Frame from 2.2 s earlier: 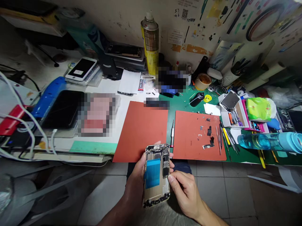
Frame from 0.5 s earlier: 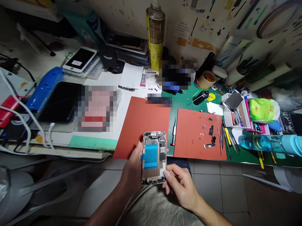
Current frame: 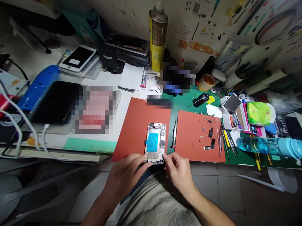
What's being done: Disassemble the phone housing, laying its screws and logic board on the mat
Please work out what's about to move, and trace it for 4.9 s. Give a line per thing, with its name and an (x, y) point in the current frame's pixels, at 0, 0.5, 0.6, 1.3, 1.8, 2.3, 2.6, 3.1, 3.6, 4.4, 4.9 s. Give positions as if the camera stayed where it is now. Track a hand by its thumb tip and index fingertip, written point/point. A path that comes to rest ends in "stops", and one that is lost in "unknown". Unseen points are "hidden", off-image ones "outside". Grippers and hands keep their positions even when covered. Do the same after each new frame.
silver screwdriver with red cap: (174, 136) (173, 132) (173, 132) (185, 140) (174, 139) (170, 139) (170, 139) stops
left hand: (148, 162)/(147, 158) (152, 162)/(151, 160) stops
right hand: (165, 154)/(166, 167) (175, 141)/(174, 146) (177, 140)/(176, 144) (185, 140)/(191, 131) (173, 141)/(177, 132) (171, 142)/(173, 132) (170, 142)/(171, 134) (168, 140)/(166, 143) (169, 142)/(168, 144) (170, 140)/(169, 138) (169, 140)/(169, 138)

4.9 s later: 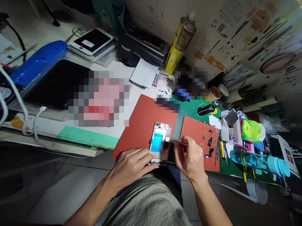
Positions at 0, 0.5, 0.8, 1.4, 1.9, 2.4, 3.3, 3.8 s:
silver screwdriver with red cap: (178, 143) (186, 144) (190, 144) (207, 157) (207, 170) (204, 170) (201, 170) (197, 166)
left hand: (157, 163)/(152, 161) (157, 164)/(152, 160) (159, 158)/(158, 154) (188, 145)/(187, 147) (207, 134)/(203, 136) (200, 131)/(197, 133) (199, 131)/(197, 132) (164, 145)/(160, 145)
right hand: (178, 145)/(178, 143) (184, 144)/(188, 143) (194, 141)/(199, 144) (215, 154)/(216, 159) (214, 166)/(213, 170) (210, 166)/(211, 171) (209, 167)/(207, 170) (202, 164)/(204, 167)

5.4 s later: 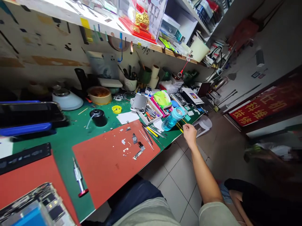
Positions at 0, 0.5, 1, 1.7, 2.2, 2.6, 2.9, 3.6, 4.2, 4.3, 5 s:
open phone housing with blue adhesive: (35, 212) (35, 212) (35, 212) outside outside outside outside outside stops
gold screwdriver: (180, 126) hidden hidden outside outside outside outside outside outside outside outside
right hand: (182, 124)/(184, 124) (184, 119)/(187, 119) unknown

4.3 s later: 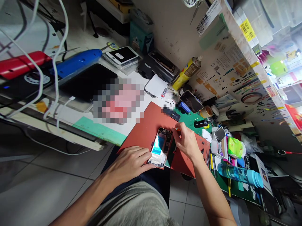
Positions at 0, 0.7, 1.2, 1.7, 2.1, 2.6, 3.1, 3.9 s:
right hand: (175, 131)/(174, 130) (174, 130)/(173, 129) (175, 129)/(174, 129) (174, 129)/(174, 128) (174, 129)/(175, 129) (175, 130)/(174, 130) (174, 130)/(174, 131) (179, 130)/(181, 131)

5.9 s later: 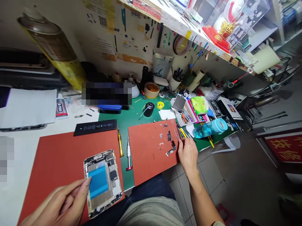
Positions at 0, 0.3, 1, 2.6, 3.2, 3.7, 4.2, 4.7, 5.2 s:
open phone housing with blue adhesive: hidden hidden (99, 186) (100, 184) (102, 182) (101, 183) (100, 185) (97, 188) (88, 198)
metal tweezers: (178, 136) (177, 134) (116, 161) (127, 155) (158, 136) (157, 137) (131, 184) (125, 182) (116, 201)
right hand: (183, 139)/(181, 141) (180, 137)/(179, 142) (127, 163)/(122, 159) (136, 156)/(135, 157) (163, 138)/(163, 139) (163, 140)/(163, 140) (123, 189)/(124, 193) (117, 189)/(119, 193) (94, 218)/(101, 219)

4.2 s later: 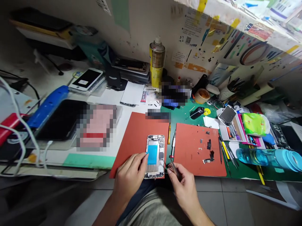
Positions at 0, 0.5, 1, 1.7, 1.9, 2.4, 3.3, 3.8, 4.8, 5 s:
open phone housing with blue adhesive: (155, 156) (154, 157) (150, 161) (145, 191) (147, 186) (124, 166) (124, 170) stops
metal tweezers: (173, 168) (168, 164) (165, 174) (178, 160) (180, 159) (164, 171) (181, 176) (180, 173) (177, 170) (177, 169)
left hand: (146, 157)/(147, 156) (147, 167)/(149, 163) (143, 171)/(141, 159) (144, 186)/(151, 167) (132, 177)/(147, 163) (146, 172)/(138, 151) (150, 177)/(139, 154) (153, 175)/(140, 155) (154, 174)/(150, 165) (154, 174)/(151, 165)
right hand: (168, 168)/(165, 172) (164, 166)/(162, 169) (154, 177)/(153, 180) (169, 167)/(169, 181) (171, 163)/(170, 176) (163, 177)/(162, 172) (182, 174)/(173, 174) (175, 173)/(175, 170) (173, 170)/(174, 167) (173, 169)/(173, 167)

